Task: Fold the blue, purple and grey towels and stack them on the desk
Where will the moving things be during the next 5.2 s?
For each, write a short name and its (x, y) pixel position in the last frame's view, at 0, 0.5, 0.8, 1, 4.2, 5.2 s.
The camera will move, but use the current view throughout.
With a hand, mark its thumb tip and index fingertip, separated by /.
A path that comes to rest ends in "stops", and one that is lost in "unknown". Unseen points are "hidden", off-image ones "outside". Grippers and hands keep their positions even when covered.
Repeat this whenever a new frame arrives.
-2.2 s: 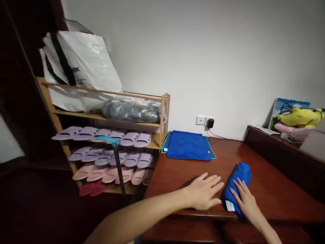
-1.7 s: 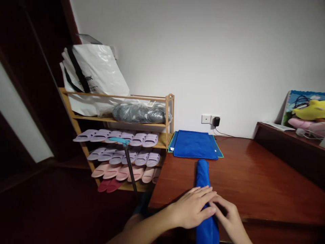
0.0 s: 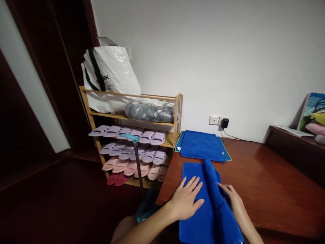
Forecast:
blue towel: (211, 202) (220, 207) (225, 207) (225, 201) (219, 175) (232, 182)
left hand: (204, 202)/(204, 184) (191, 202)/(195, 185) (185, 200)/(189, 184) (191, 187)/(192, 173) (175, 146)/(173, 146) (181, 182)/(186, 168)
right hand: (223, 197)/(217, 183) (265, 205)/(255, 196) unknown

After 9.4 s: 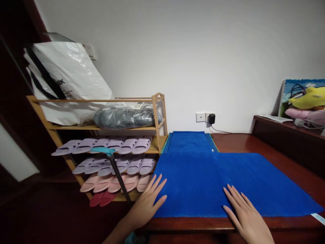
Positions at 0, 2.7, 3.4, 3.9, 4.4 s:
blue towel: (226, 183) (250, 175) (218, 162) (216, 153) (216, 155)

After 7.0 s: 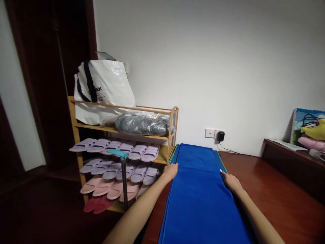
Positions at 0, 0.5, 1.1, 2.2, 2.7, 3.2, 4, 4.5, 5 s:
blue towel: (201, 205) (201, 205) (203, 231) outside outside (213, 200) (202, 193) (203, 195) (201, 199)
stack of folded blue and green-edged towels: (197, 157) (197, 158) (198, 174) outside stops
left hand: (178, 171)/(177, 167) (177, 172)/(177, 167) (168, 190)/(171, 192) outside (137, 161)/(139, 165) (173, 128)/(171, 132) (182, 152)/(181, 152) (182, 152)/(181, 151) unknown
right hand: (220, 176)/(222, 175) (221, 176)/(222, 174) (232, 200)/(229, 197) unknown

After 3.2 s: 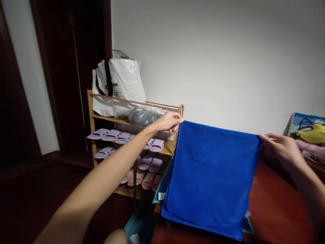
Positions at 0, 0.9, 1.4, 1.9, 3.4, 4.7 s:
blue towel: (212, 178) (201, 180) (202, 182) (201, 186) stops
left hand: (184, 122)/(182, 125) (186, 145)/(185, 145) (186, 145)/(185, 145) unknown
right hand: (259, 136)/(259, 142) (221, 153)/(221, 157) (224, 154)/(224, 155) (216, 160)/(217, 159) (228, 197)/(229, 194) (231, 190)/(233, 184)

